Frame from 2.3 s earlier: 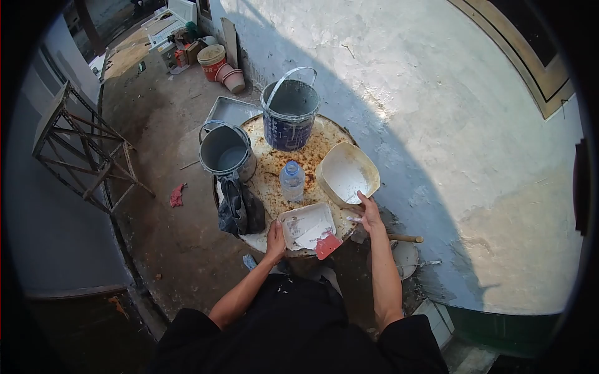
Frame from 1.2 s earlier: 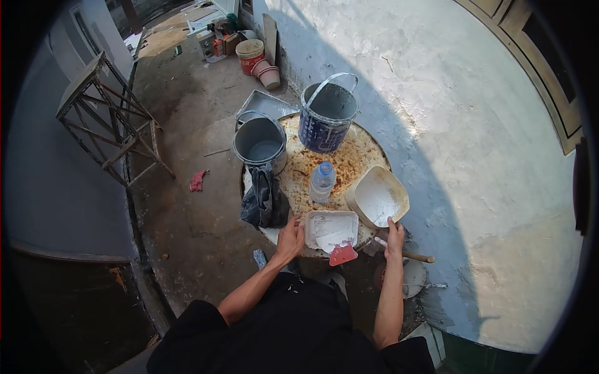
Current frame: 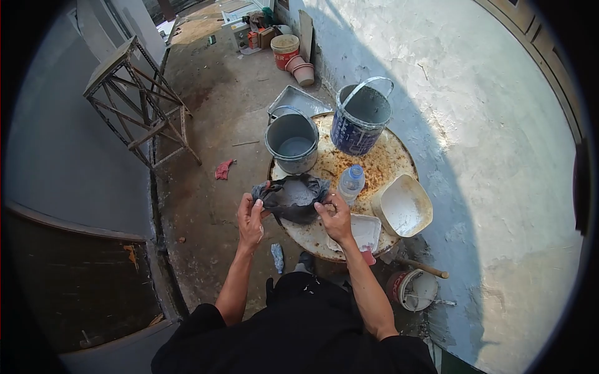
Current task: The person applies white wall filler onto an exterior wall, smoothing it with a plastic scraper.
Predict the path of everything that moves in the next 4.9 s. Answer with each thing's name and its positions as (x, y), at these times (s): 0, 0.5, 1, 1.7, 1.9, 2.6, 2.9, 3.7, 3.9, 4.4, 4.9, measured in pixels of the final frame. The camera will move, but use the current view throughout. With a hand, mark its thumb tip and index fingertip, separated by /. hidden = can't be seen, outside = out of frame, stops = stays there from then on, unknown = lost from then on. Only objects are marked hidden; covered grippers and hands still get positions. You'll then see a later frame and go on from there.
black plastic bag: (294, 198) (299, 222) (363, 226) (391, 212) (394, 208) (390, 205) (389, 209) (383, 197) (383, 196) (388, 199) (391, 203)
left hand: (259, 199)/(263, 200) (279, 214)/(285, 213) (401, 228)/(404, 224) (459, 188)/(453, 191) (459, 185)/(454, 188) (454, 179)/(447, 179) (456, 179)/(448, 178) (451, 172)/(445, 169) (452, 170)/(445, 167) (455, 170)/(447, 170) (451, 170)/(447, 174)
right hand: (317, 204)/(322, 202) (337, 241)/(350, 224) (368, 259)/(365, 226) (384, 225)/(367, 211) (386, 221)/(370, 208) (391, 216)/(374, 202) (395, 216)/(379, 201) (395, 213)/(377, 200) (396, 214)/(378, 200) (392, 212)/(378, 201) (386, 219)/(374, 206)

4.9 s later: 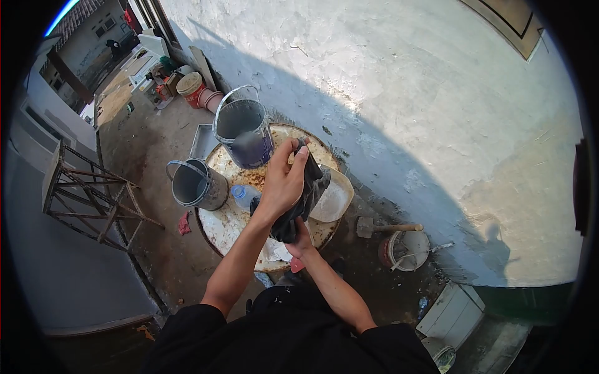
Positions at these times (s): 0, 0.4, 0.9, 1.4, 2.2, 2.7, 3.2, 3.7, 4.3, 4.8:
black plastic bag: (298, 198) (296, 202) (302, 202) (307, 202) (278, 214) (236, 252) (215, 237) (223, 226) (223, 228) (217, 228)
cream plastic scoop tub: (333, 195) (333, 195) (333, 195) (333, 195) (333, 195) (333, 195) (333, 195) (333, 195) (322, 191) (337, 186)
left hand: (302, 148)/(304, 153) (284, 163)/(284, 171) (300, 173)/(300, 179) (291, 172)/(290, 175) (269, 217)/(256, 199) (212, 238)/(207, 231) (190, 231)/(187, 225) (200, 206)/(193, 199) (202, 218)/(190, 208) (199, 232)/(188, 224)
right hand: (296, 216)/(284, 208) (303, 224)/(296, 217) (326, 181)/(338, 187) (324, 173)/(328, 178) (269, 204)/(276, 206) (216, 247)/(225, 246) (256, 218)/(269, 197) (337, 221)/(347, 223) (339, 208)/(342, 204) (354, 203)/(351, 198)

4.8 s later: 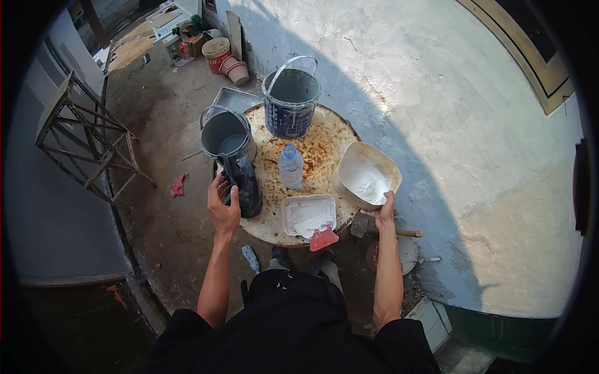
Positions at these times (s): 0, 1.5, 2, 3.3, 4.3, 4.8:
cream plastic scoop tub: (368, 175) (333, 192) (324, 196) (329, 200) (335, 200) (335, 199)
left hand: (233, 187)/(221, 176) (288, 214)/(288, 209) (289, 211)/(293, 210) (292, 206)/(302, 206) stops
right hand: (384, 193)/(377, 189) (342, 209)/(355, 175) (334, 216)/(348, 186) (340, 221)/(359, 192) (347, 221)/(367, 196) (345, 219)/(367, 194)

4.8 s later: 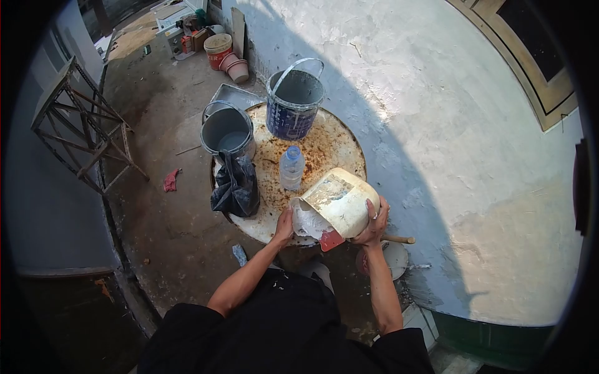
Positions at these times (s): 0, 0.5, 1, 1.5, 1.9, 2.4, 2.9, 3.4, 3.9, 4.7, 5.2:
cream plastic scoop tub: (339, 202) (338, 202) (338, 202) (339, 201) (358, 190) (351, 172) (348, 177) stops
white rectangular tray: (309, 221) (309, 220) (308, 220) (307, 219) (310, 218) (299, 223) (305, 224) (316, 225) (313, 226) (305, 221) (287, 217)
red plastic scraper: (331, 240) (331, 240) (331, 240) (331, 240) (331, 240) (331, 240) (331, 240) (336, 252) (327, 228) (316, 234) (297, 240)
left hand: (289, 206)/(299, 208) (289, 207)/(298, 208) (288, 206)/(298, 207) (287, 206)/(298, 207) (284, 208)/(293, 208) (270, 215)/(283, 216) (274, 216)/(287, 216) (285, 218)/(297, 217) (281, 222)/(292, 219) (274, 218)/(287, 215) (255, 217)/(268, 213)
right hand: (345, 223)/(368, 198) (346, 223)/(371, 199) (346, 221)/(370, 196) (347, 222)/(373, 197) (379, 208)/(384, 194) (364, 192)/(362, 193) (357, 204)/(366, 204) (337, 260)/(333, 253) (341, 230)/(338, 226) (323, 238)/(315, 234) (307, 249)/(308, 237)

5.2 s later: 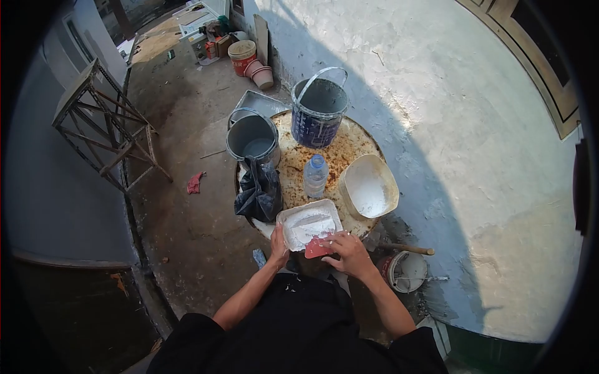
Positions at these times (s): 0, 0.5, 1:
clear plastic water bottle: (315, 177) (316, 173) (371, 219)
right hand: (327, 256)/(329, 245) (305, 179)/(320, 161) (363, 233)/(374, 212)

